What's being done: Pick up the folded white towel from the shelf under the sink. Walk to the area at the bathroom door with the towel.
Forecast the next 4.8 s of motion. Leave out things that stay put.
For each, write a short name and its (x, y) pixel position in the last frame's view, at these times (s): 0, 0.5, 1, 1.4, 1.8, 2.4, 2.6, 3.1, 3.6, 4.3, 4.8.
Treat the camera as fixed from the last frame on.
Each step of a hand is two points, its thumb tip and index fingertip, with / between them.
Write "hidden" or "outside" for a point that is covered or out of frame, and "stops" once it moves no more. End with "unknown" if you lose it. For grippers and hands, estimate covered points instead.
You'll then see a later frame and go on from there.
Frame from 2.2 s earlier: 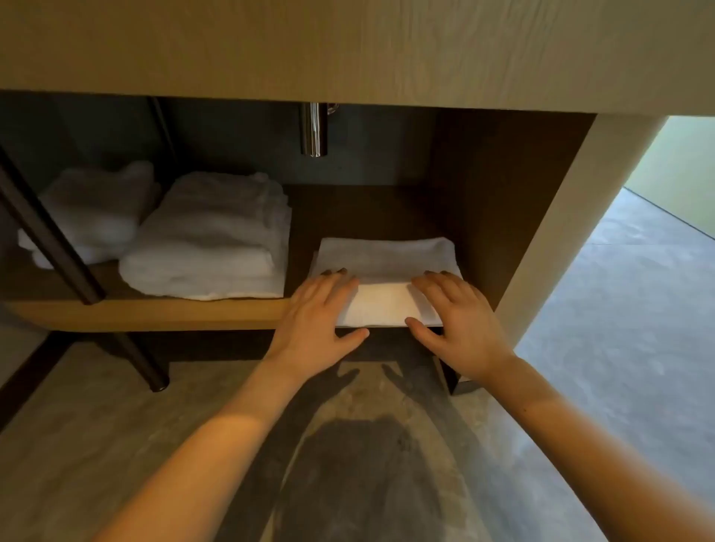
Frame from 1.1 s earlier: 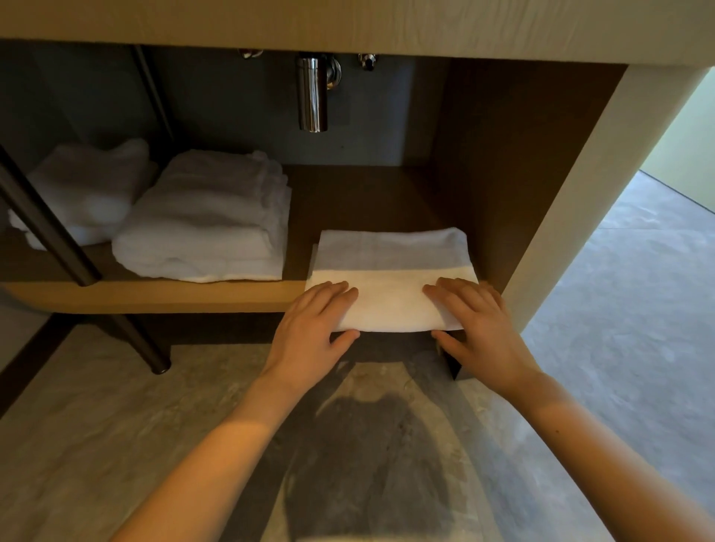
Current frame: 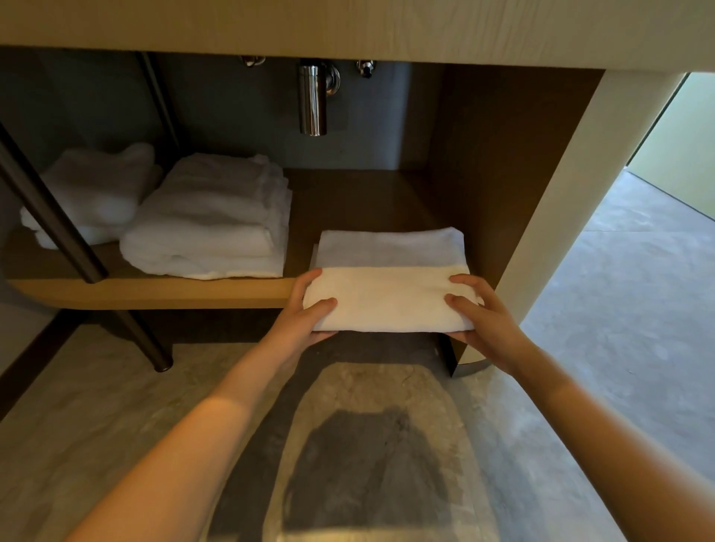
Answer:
white towel: (391, 280) (398, 317) (410, 354) hidden hidden hidden hidden hidden hidden hidden hidden
left hand: (340, 299)/(326, 269) (344, 339)/(334, 297) (317, 400)/(314, 333) unknown
right hand: (444, 292)/(447, 277) (459, 336)/(461, 313) (495, 381)/(494, 337) unknown

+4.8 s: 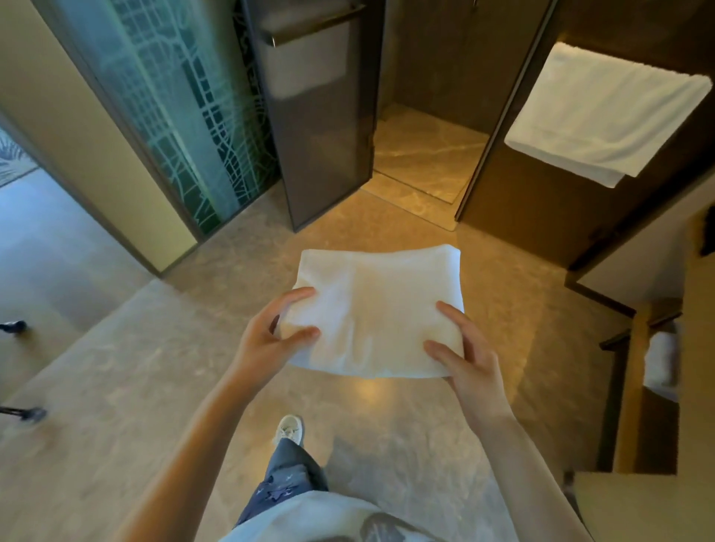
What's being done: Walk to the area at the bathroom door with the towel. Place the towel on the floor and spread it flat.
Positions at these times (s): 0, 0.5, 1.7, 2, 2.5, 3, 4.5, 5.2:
white towel: (374, 312) (286, 205) (358, 98) (374, 101) (393, 173) (388, 236) (385, 245) (387, 247)
left hand: (318, 329)/(315, 291) (239, 210)/(242, 181) (330, 103)/(336, 85) (349, 104)/(355, 91) (372, 175)/(377, 165) (372, 236)/(376, 228) (381, 244)/(387, 235) (384, 235)/(391, 228)
right hand: (427, 346)/(437, 307) (323, 235)/(335, 207) (374, 116)/(385, 100) (387, 114)/(398, 103) (402, 187)/(410, 176) (395, 245)/(401, 238) (386, 245)/(394, 239) (397, 244)/(401, 235)

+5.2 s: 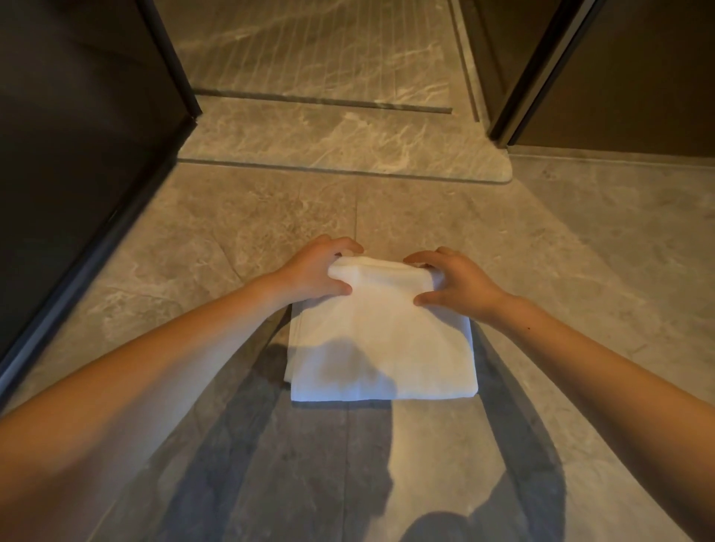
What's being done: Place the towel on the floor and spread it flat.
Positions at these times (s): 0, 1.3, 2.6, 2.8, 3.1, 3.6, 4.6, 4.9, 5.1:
white towel: (383, 330) (391, 267) (378, 337) (380, 345) (381, 352) (379, 344) (381, 348) (379, 349) (377, 358)
left hand: (352, 289)/(361, 252) (355, 216)/(360, 189) (333, 427)/(351, 399) (331, 454)/(344, 436) (364, 399)/(364, 346) (373, 417)/(364, 352) (293, 471)/(315, 406) (300, 436)/(313, 400) (307, 443)/(315, 400)
right hand: (414, 303)/(407, 262) (446, 224)/(441, 207) (433, 439)/(428, 411) (425, 469)/(421, 437) (403, 396)/(406, 350) (382, 416)/(393, 362) (330, 468)/(337, 403) (326, 473)/(332, 413) (328, 450)/(322, 423)

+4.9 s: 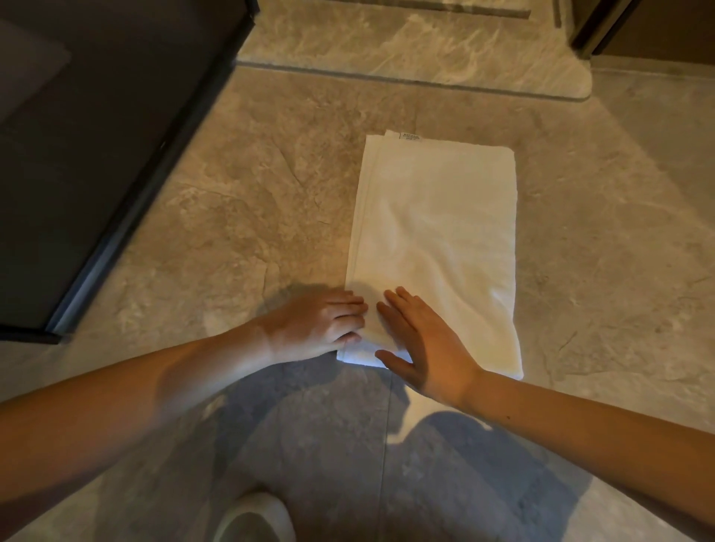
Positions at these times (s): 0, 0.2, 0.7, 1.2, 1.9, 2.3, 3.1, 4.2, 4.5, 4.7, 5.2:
white towel: (433, 251) (435, 254) (435, 253) (436, 249) (457, 252) (532, 244) (507, 255) (422, 255) (418, 251) (415, 254) (420, 250)
left hand: (355, 320)/(367, 294) (366, 319)/(372, 289) (375, 246)/(378, 228) (387, 244)/(391, 201) (478, 193)/(495, 142) (614, 196)/(643, 146) (671, 286)/(682, 248) (454, 260)/(468, 224) stops
right hand: (378, 350)/(384, 306) (384, 329)/(377, 310) (413, 306)/(406, 284) (399, 259)/(394, 226) (543, 214)/(547, 193) outside outside (493, 279)/(507, 245) (548, 206)/(559, 182) (584, 172)/(602, 161) (578, 161)/(570, 147)

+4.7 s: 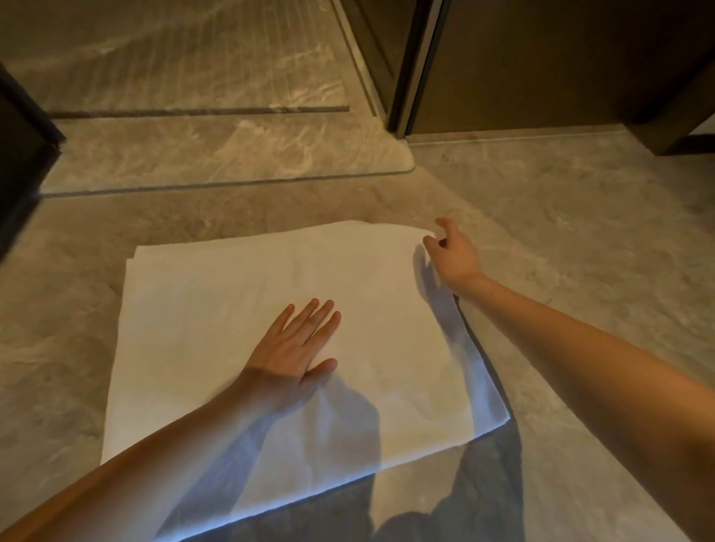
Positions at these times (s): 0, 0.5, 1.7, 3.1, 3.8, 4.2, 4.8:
white towel: (296, 358) (299, 353) (298, 349) (304, 352) (304, 358) (289, 350) (275, 336)
left hand: (331, 356)/(335, 313) (332, 356)/(334, 314) (331, 356)/(334, 313) (273, 370)/(258, 327) (280, 339)/(286, 303) (261, 366)/(249, 325) (237, 342)/(232, 302)
right hand: (426, 238)/(438, 223) (417, 229)/(407, 219) (429, 234)/(428, 204) (354, 298)/(341, 263) (339, 371)/(343, 319) (323, 350)/(315, 308) (303, 338)/(293, 299)

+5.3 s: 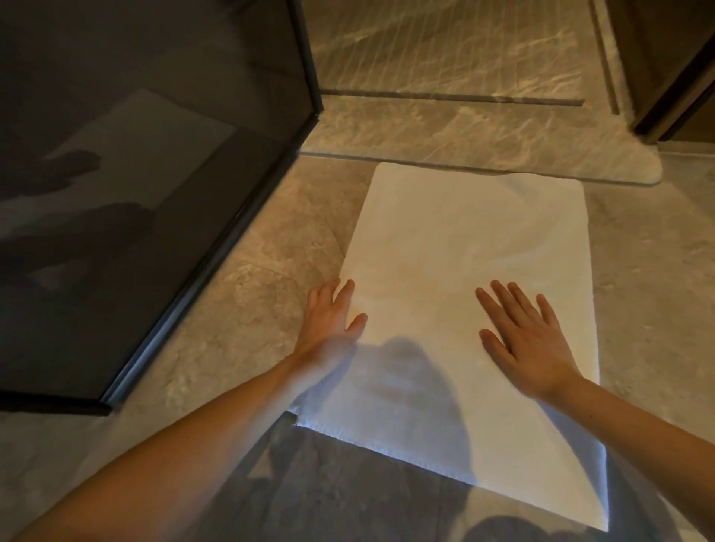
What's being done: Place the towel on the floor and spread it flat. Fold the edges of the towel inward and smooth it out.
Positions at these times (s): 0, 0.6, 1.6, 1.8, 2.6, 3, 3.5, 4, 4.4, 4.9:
white towel: (460, 318) (459, 322) (455, 311) (459, 311) (459, 325) (463, 320) (488, 331) (527, 333) (540, 330) (564, 316)
left hand: (363, 313)/(349, 280) (353, 297)/(354, 290) (345, 299)/(343, 269) (353, 298)/(351, 262) (403, 303)/(424, 275) (503, 339)/(530, 282) outside outside outside outside
right hand: (487, 329)/(484, 290) (488, 330)/(484, 291) (369, 227)/(353, 213) (338, 226)/(340, 234) (436, 239)/(421, 192) (534, 240)/(518, 168) outside/(714, 198) outside outside outside

